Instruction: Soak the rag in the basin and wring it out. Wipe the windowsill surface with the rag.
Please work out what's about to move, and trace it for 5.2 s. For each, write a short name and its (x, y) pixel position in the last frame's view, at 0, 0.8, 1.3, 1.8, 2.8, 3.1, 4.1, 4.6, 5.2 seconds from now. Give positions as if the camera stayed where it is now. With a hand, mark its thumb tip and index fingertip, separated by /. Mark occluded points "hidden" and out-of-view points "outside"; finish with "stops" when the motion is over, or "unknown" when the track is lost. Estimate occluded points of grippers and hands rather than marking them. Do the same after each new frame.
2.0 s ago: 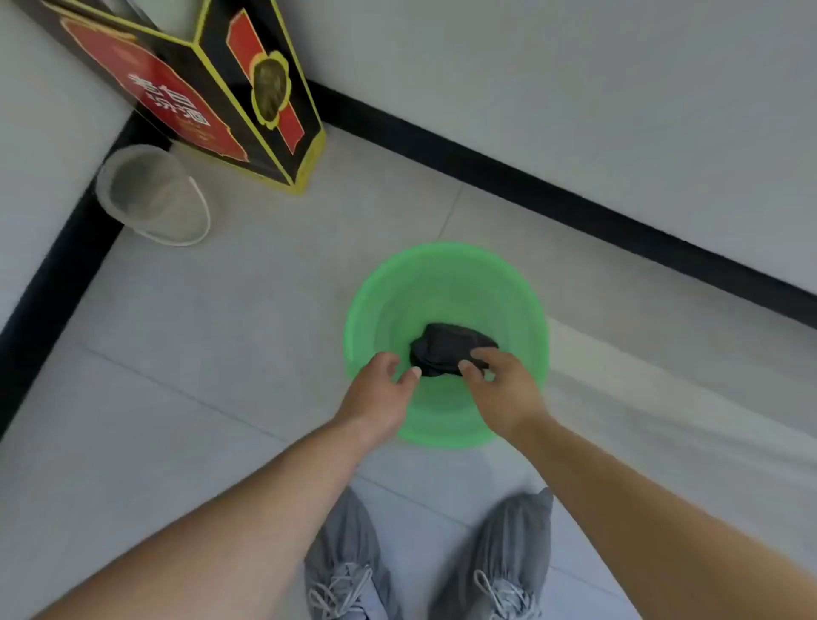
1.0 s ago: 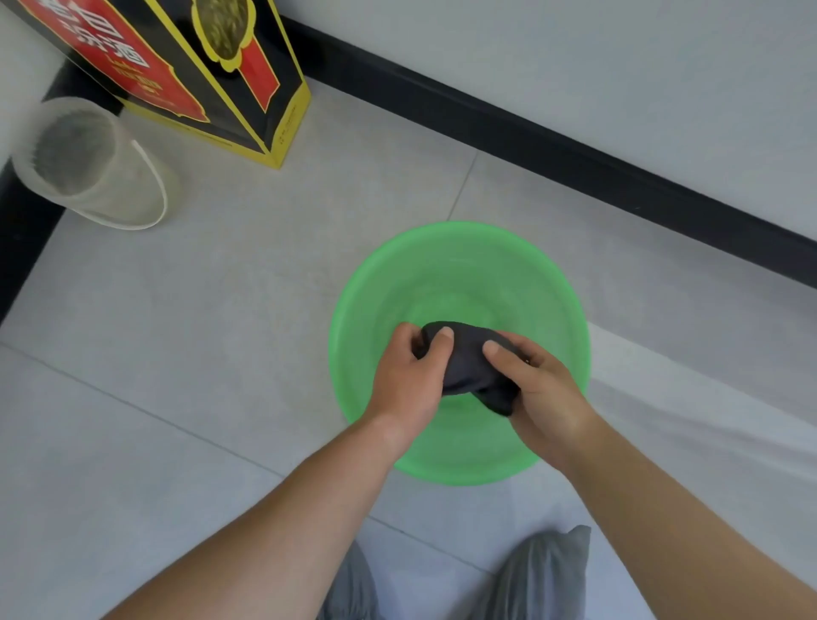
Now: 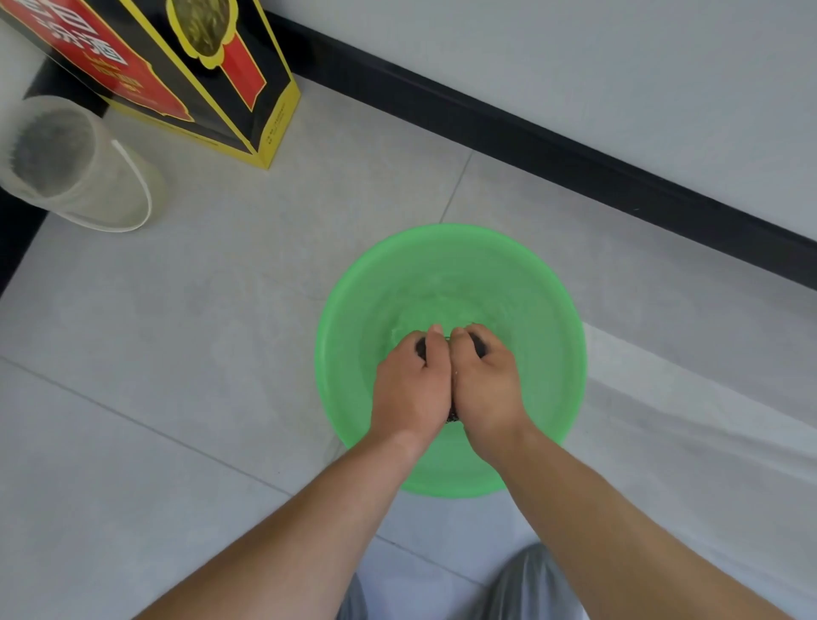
left hand: (434, 324)/(445, 365) (451, 331)/(444, 357) (441, 329)/(455, 364) (437, 353)/(430, 330) unknown
right hand: (452, 339)/(455, 359) (458, 327)/(442, 351) (455, 341)/(461, 364) (456, 358)/(465, 313) unknown

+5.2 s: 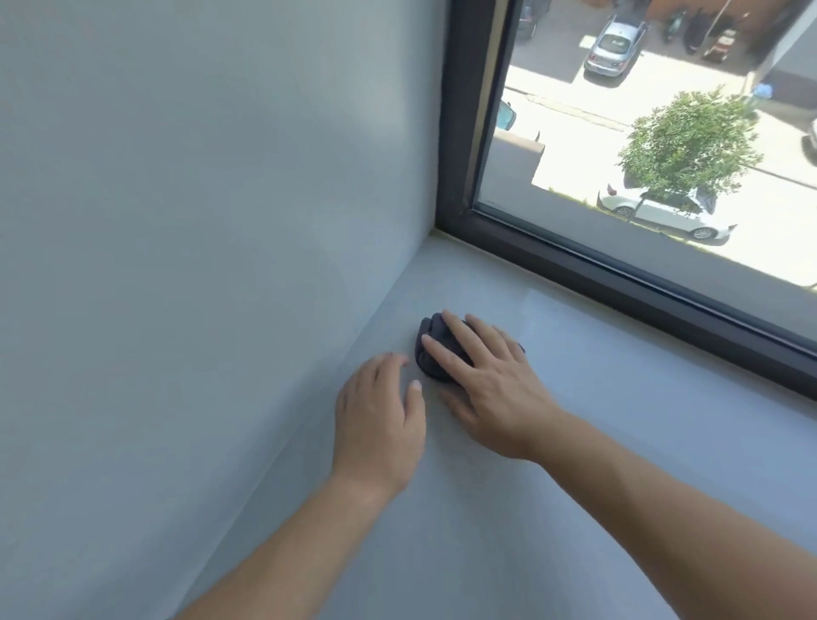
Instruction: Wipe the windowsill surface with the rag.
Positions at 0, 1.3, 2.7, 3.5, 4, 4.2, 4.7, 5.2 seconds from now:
dark gray rag: (451, 348) (430, 304) (407, 323) (365, 339) (409, 390) (478, 314) (410, 380) (305, 387)
left hand: (410, 381)/(404, 360) (377, 456)/(371, 403) (330, 506)/(325, 449) (335, 501)/(327, 445) (333, 497)/(326, 443) (332, 497)/(327, 442) (295, 548)/(290, 492) (293, 588)/(273, 522)
right hand: (445, 386)/(428, 340) (440, 325)/(415, 293) (413, 352)/(392, 312) (382, 367)/(351, 331) (426, 419)/(394, 383) (474, 337)/(472, 295) (410, 413)/(401, 362) (315, 420)/(293, 376)

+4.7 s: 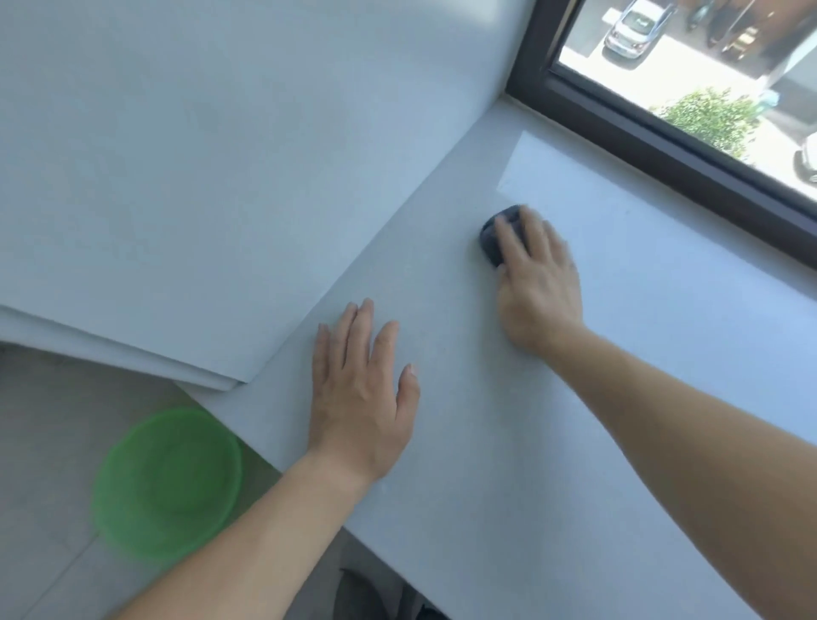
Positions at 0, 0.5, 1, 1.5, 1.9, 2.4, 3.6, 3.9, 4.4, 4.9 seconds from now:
dark gray rag: (511, 236) (406, 229) (383, 288) (489, 293) (461, 376) (395, 285) (531, 425) (371, 397) (309, 474) (381, 520)
left hand: (406, 365)/(387, 325) (398, 404)/(368, 352) (385, 412)/(357, 360) (376, 417)/(351, 361) (353, 441)/(338, 407) (411, 500)/(380, 448) (499, 562)/(453, 502) (530, 598)/(475, 538) (531, 599)/(476, 543) (544, 614)/(484, 556)
right hand: (507, 270)/(501, 220) (412, 264)/(393, 217) (407, 314)/(365, 283) (509, 324)/(478, 284) (485, 403)/(444, 367) (412, 319)/(380, 272) (564, 441)/(508, 420) (398, 421)/(346, 392) (347, 483)/(282, 478) (418, 518)/(360, 543)

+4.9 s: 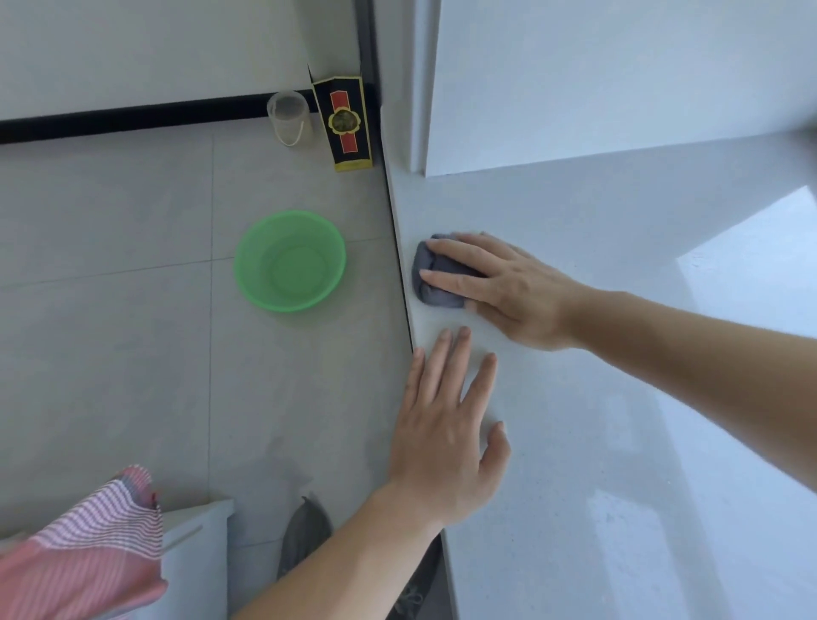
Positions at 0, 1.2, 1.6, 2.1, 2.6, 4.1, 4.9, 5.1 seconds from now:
dark gray rag: (447, 271) (695, 277) outside outside outside (781, 308) (718, 292) (725, 325)
left hand: (493, 420)/(486, 355) (570, 328)/(569, 294) (719, 276)/(722, 253) (718, 282)/(728, 259) (720, 282)/(728, 261) (649, 259)/(669, 229) (628, 237)/(660, 229) (588, 254)/(616, 244)
right hand: (465, 295)/(425, 269) (691, 310)/(690, 264) (801, 289)/outside outside outside (731, 331)/(788, 292) (679, 315)/(728, 276) (700, 349)/(734, 312)

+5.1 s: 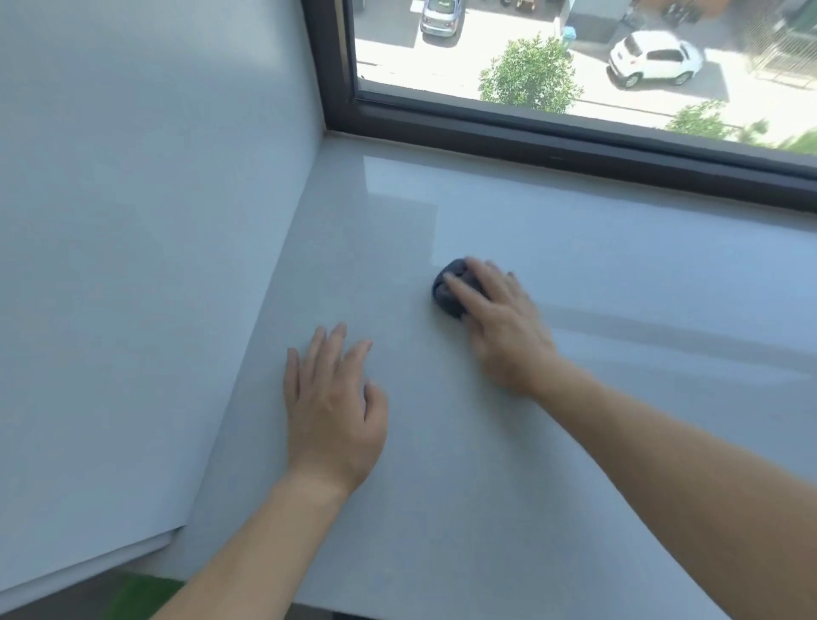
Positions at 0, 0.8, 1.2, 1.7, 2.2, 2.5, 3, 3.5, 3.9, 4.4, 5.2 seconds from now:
dark gray rag: (463, 289) (417, 360) (405, 367) (365, 436) (369, 453) (459, 398) (384, 431) (318, 519) (545, 511) (481, 433) (569, 293)
left hand: (366, 384)/(363, 345) (356, 412)/(345, 360) (335, 413)/(323, 357) (299, 464)/(299, 406) (298, 465)/(296, 410) (294, 463)/(292, 408) (275, 467)/(284, 422) (264, 529)/(287, 469) (379, 506)/(376, 441) (416, 483)/(399, 412) (420, 484)/(403, 415)
right hand: (476, 316)/(455, 277) (429, 397)/(399, 353) (413, 406)/(395, 354) (379, 477)/(354, 423) (377, 501)/(353, 443) (453, 439)/(450, 379) (379, 476)/(374, 414) (315, 568)/(300, 504) (524, 547)/(540, 486) (482, 471)/(475, 411) (551, 322)/(555, 275)

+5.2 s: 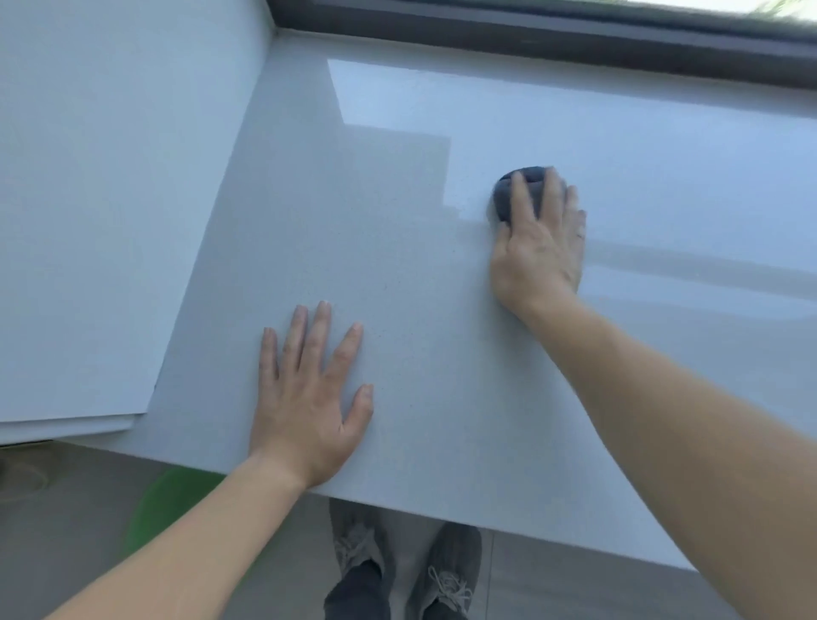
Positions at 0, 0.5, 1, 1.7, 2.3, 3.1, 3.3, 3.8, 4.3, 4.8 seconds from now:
dark gray rag: (529, 198) (474, 177) (438, 146) (525, 78) (519, 72) (529, 148) (611, 88) (587, 136) (550, 200) (523, 266)
left hand: (363, 386)/(350, 324) (396, 218)/(387, 178) (401, 212)/(387, 168) (399, 215)/(386, 174) (399, 216)/(387, 177) (452, 210)/(437, 175) (467, 229)/(454, 188) (471, 232)/(453, 193) (471, 226)/(453, 188) (468, 228)/(455, 185)
right hand: (508, 230)/(515, 179) (469, 210)/(469, 160) (443, 179)/(428, 136) (517, 105)/(530, 60) (519, 96)/(518, 54) (531, 178)/(518, 141) (598, 113)/(604, 75) (581, 170)/(581, 124) (557, 241)/(547, 187) (533, 312)/(516, 255)

